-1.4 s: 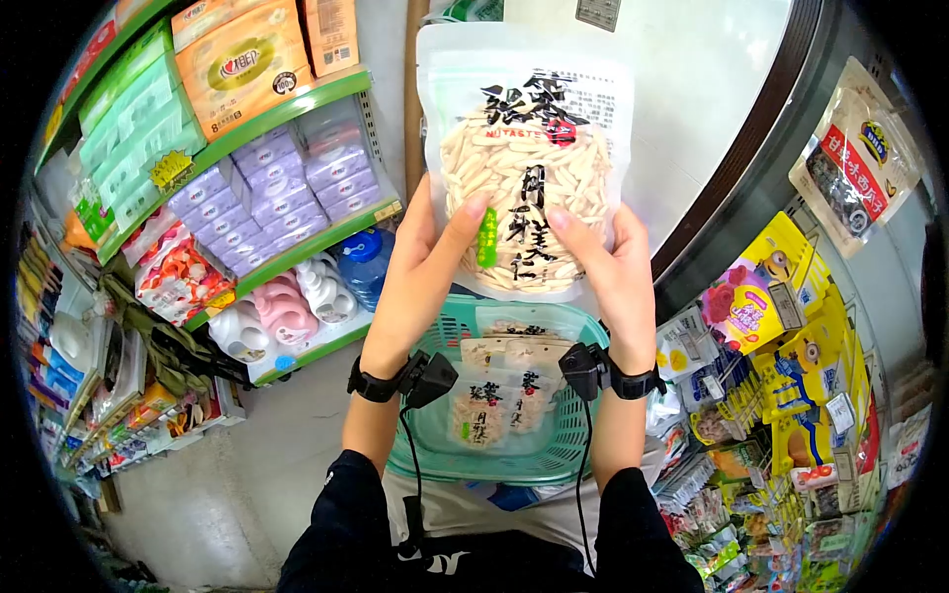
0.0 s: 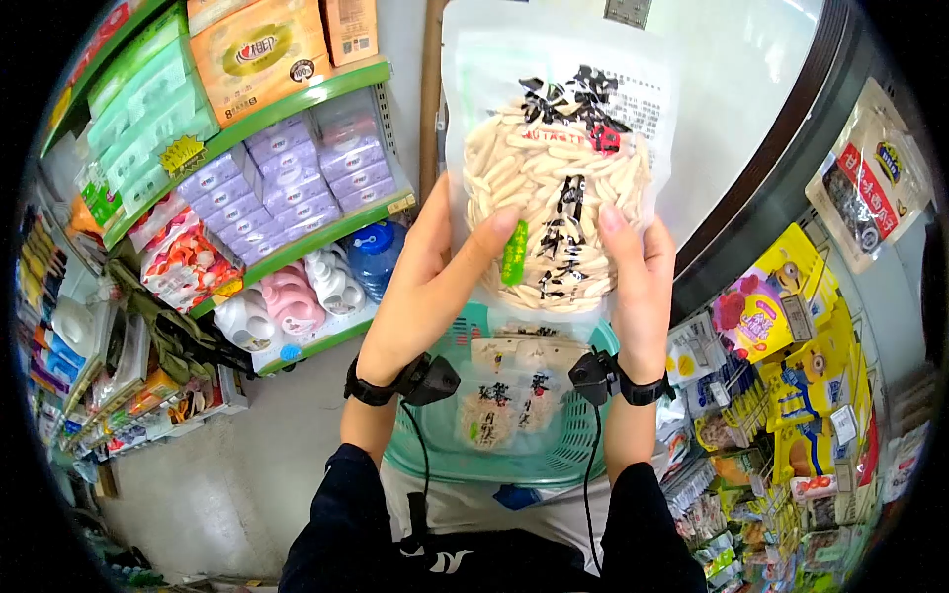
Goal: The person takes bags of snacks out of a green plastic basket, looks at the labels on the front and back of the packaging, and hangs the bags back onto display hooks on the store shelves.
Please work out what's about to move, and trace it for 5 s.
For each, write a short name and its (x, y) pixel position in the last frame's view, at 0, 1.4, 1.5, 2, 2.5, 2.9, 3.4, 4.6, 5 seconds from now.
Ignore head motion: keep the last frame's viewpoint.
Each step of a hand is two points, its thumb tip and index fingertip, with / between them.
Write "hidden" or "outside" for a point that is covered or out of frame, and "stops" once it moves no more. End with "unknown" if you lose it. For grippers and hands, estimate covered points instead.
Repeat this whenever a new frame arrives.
clear pouch of pale seeds with black calligraphy: (559, 166) (554, 180) (555, 178) (553, 172) (525, 158) (548, 151) (557, 161) (640, 142) (608, 150)
left hand: (511, 221)/(500, 159) (506, 250)/(491, 190) (509, 251)/(496, 191) (505, 252)/(488, 191) (479, 237)/(458, 179) (505, 265)/(477, 185) (507, 264)/(479, 188) (559, 319)/(588, 234) (503, 256)/(464, 167)
right hand: (605, 212)/(593, 191) (615, 236)/(599, 211) (616, 235)/(599, 210) (612, 232)/(600, 207) (593, 249)/(603, 200) (616, 233)/(619, 194) (638, 230)/(632, 196) (615, 236)/(607, 204) (663, 231)/(662, 184)

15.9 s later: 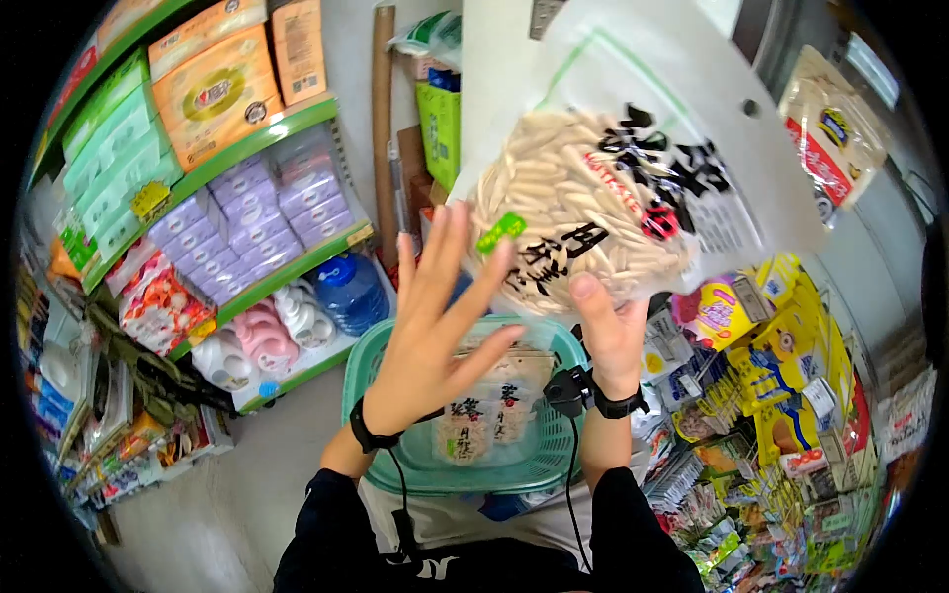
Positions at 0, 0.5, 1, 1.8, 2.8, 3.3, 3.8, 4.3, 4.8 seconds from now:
clear pouch of pale seeds with black calligraphy: (630, 185) (780, 278) (872, 360) (900, 425) hidden hidden hidden hidden hidden
left hand: (514, 327)/(510, 241) (649, 386)/(661, 273) (776, 433)/(819, 346) (844, 469)/(875, 394) unknown
right hand: (570, 280)/(580, 225) (742, 350)/(746, 297) (839, 409)/(846, 371) (866, 463)/(874, 435) unknown

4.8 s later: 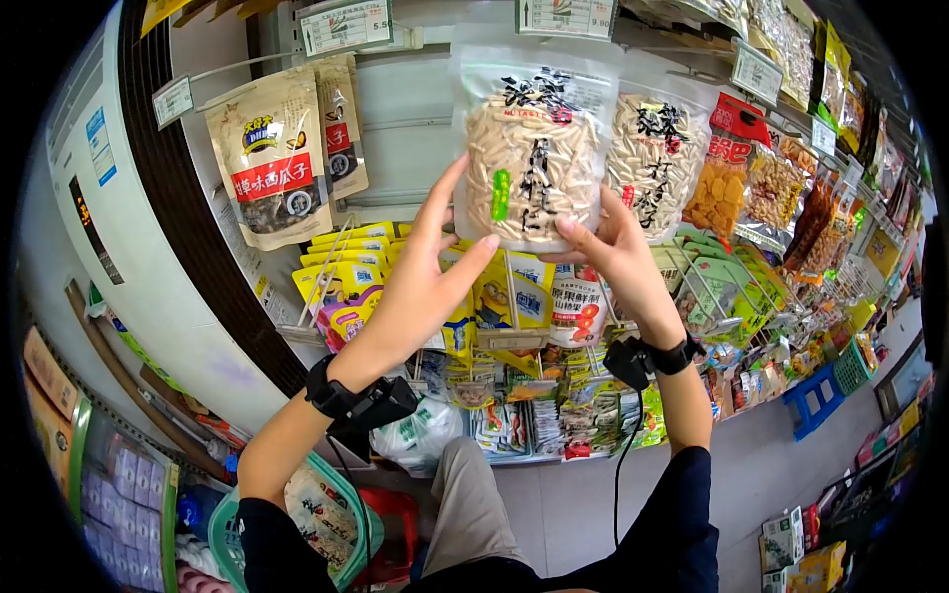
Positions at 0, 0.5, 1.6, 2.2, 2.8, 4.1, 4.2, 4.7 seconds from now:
clear pouch of pale seeds with black calligraphy: (534, 151) (516, 117) (504, 109) (501, 111) hidden hidden hidden hidden
clear pouch of pale seeds with black calligraphy: (314, 531) (314, 531) (314, 531) (314, 531) (314, 531) (314, 531) (314, 531) (311, 553)
left hand: (495, 237)/(467, 160) (484, 238)/(464, 181) (369, 306)/(377, 279) (284, 384)/(294, 361) (211, 532)/(213, 517) (267, 580)/(260, 574) stops
right hand: (564, 210)/(563, 178) (545, 159)/(539, 151) (524, 134)/(515, 137) (530, 161)/(514, 169) (414, 382)/(395, 374) (312, 531)/(325, 523) (310, 529)/(321, 525) (306, 541)/(316, 537)

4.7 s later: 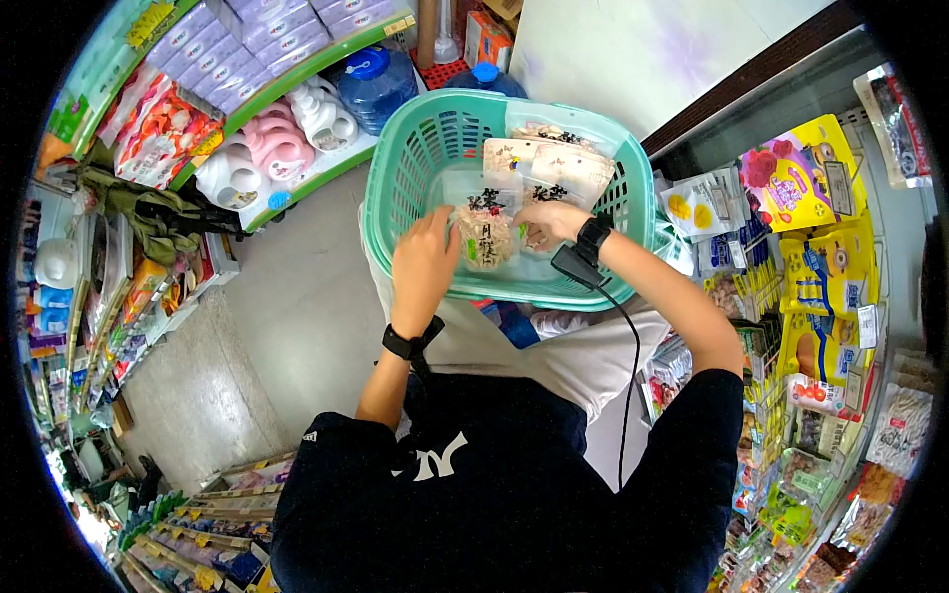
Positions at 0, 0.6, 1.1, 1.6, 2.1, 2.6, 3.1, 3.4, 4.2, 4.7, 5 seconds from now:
clear pouch of pale seeds with black calligraphy: (485, 224) (465, 218) (468, 187) (576, 160) (573, 163) (679, 195) (688, 225) (687, 228) (669, 213) stops
left hand: (454, 223)/(450, 209) (454, 224)/(451, 208) (452, 220)/(440, 197) (505, 259)/(489, 214) (554, 236)/(544, 204) (612, 309)/(639, 249) (613, 325)/(624, 248) (613, 328)/(632, 264) (603, 323)/(628, 265) (610, 324)/(637, 271) (601, 324)/(629, 270)
right hand: (513, 218)/(517, 221) (479, 216)/(491, 218) (495, 194)/(503, 189) (622, 210)/(612, 191) (621, 237)/(642, 187) (671, 266)/(679, 224) (710, 297)/(706, 247) (708, 303)/(714, 257) (692, 290)/(702, 255) stops

